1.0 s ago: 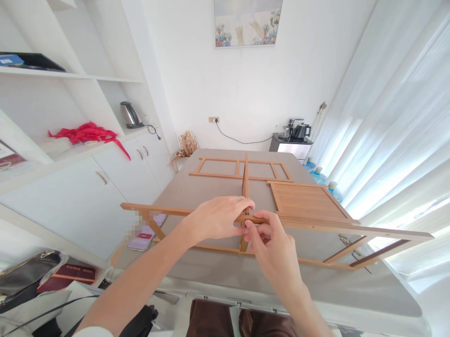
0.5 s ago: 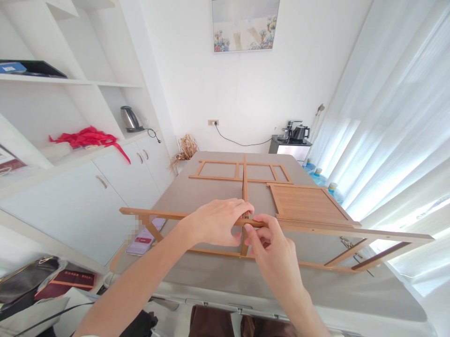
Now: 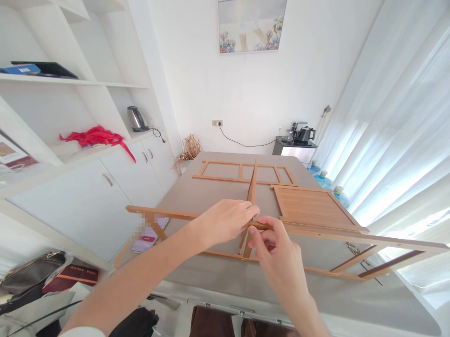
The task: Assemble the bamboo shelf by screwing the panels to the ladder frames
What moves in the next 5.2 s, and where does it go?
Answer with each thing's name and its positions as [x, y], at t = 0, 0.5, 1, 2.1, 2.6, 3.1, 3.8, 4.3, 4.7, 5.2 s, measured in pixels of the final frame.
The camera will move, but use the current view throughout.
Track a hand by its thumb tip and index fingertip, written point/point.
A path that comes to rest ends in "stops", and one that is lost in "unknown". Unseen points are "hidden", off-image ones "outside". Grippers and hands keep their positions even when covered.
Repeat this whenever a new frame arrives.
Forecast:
left hand: [245, 222]/[250, 224] [243, 221]/[248, 223] [245, 222]/[247, 223] [251, 233]/[252, 223] [253, 232]/[254, 221] [250, 231]/[251, 225] [251, 231]/[251, 225] [251, 236]/[252, 220] stops
right hand: [254, 229]/[256, 225] [253, 229]/[256, 225] [253, 230]/[256, 225] [254, 231]/[258, 226] [254, 232]/[258, 226] [255, 232]/[257, 226] [255, 232]/[257, 225] [284, 266]/[282, 250] [403, 296]/[397, 294] [367, 273]/[372, 274]

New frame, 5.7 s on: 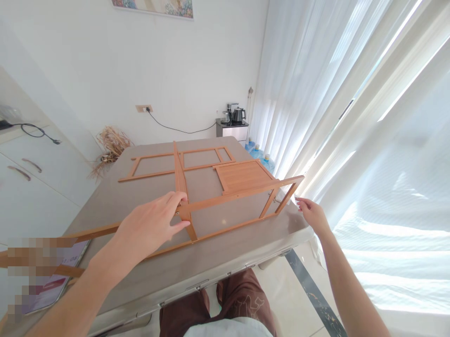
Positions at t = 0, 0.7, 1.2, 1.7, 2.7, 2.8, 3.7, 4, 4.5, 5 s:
bamboo shelf panel: [180, 177] [180, 176] [179, 177] [178, 176] [172, 181] stops
metal hex key: hidden hidden hidden hidden [188, 228] [193, 227] [177, 223] stops
right hand: [300, 202]/[296, 200] [280, 192]/[283, 189] [277, 187]/[279, 185] [300, 182]/[296, 184] [189, 230]/[188, 231] [188, 231]/[187, 232] [179, 231]/[180, 230] stops

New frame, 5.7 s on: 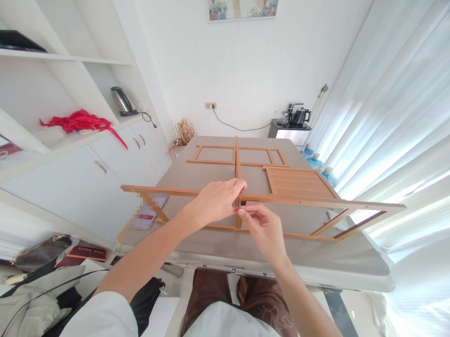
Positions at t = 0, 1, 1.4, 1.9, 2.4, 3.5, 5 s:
metal hex key: [239, 204] [240, 204] [238, 202] [235, 209] [233, 201] [244, 198] [231, 210]
right hand: [240, 211]/[239, 211] [240, 209]/[239, 210] [242, 211]/[235, 209] [241, 211]/[233, 205] [240, 208]/[234, 205] [243, 202]/[247, 183] [235, 206]/[240, 203]

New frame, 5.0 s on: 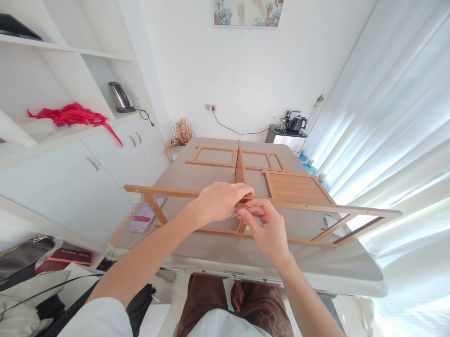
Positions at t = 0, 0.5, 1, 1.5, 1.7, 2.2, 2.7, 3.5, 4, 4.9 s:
long bamboo ladder frame: [277, 204] [275, 202] [273, 202] [276, 201] [275, 200] [276, 204] [290, 207] [245, 209] [246, 207] [273, 203]
bamboo shelf panel: [240, 172] [239, 171] [238, 170] [239, 166] [246, 166] [242, 168] [241, 169] [242, 165] [240, 162] [244, 163]
metal hex key: [237, 214] [238, 206] [241, 201] [250, 195] [251, 197] [247, 203] [251, 204] [253, 201] [253, 205] [239, 210]
left hand: [239, 206]/[247, 200] [246, 205]/[248, 200] [242, 209]/[250, 200] [244, 193]/[252, 200] [253, 191]/[250, 200] [252, 195]/[248, 202] [253, 193]/[250, 201] [254, 191]/[250, 186] [252, 183]/[248, 182] [254, 183]/[250, 184]
right hand: [241, 211]/[246, 207] [243, 212]/[243, 208] [247, 208]/[245, 205] [250, 202]/[247, 207] [247, 204]/[248, 209] [246, 207]/[247, 212] [249, 205]/[257, 187] [257, 207]/[257, 203] [253, 211]/[257, 214] [245, 215]/[238, 211]

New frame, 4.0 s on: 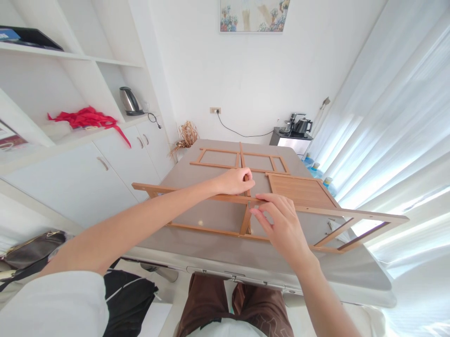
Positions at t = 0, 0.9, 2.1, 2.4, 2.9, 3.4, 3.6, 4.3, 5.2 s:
long bamboo ladder frame: [247, 208] [274, 204] [262, 202] [271, 204] [271, 203] [271, 204] [270, 204] [259, 201] [270, 203]
metal hex key: [255, 206] [240, 211] [258, 205] [256, 211] [247, 210] [243, 209] [234, 207] [255, 202] [248, 211]
right hand: [254, 212]/[258, 215] [246, 216]/[240, 211] [261, 207]/[266, 207] [261, 218]/[265, 222] [244, 219]/[240, 218] [236, 217]/[235, 213] [235, 212]/[236, 210] [265, 201]/[262, 201] [247, 221]/[245, 219]

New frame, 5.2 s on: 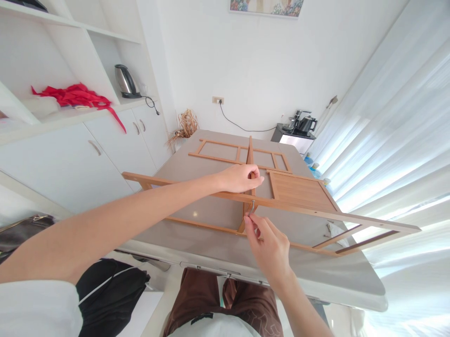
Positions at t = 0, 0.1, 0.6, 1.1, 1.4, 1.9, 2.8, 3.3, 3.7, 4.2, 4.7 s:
long bamboo ladder frame: [276, 204] [276, 204] [276, 204] [249, 199] [264, 201] [275, 204] stops
metal hex key: [251, 211] [249, 210] [241, 206] [257, 200] [261, 204] [260, 210] stops
right hand: [249, 221]/[247, 219] [244, 220]/[242, 216] [240, 210]/[242, 219] [266, 196]/[273, 190] [274, 201]/[273, 206] [270, 216]/[267, 216] [262, 217]/[262, 215] [262, 219]/[260, 216] [256, 215]/[258, 222] [255, 214]/[255, 219] [258, 216]/[257, 217]

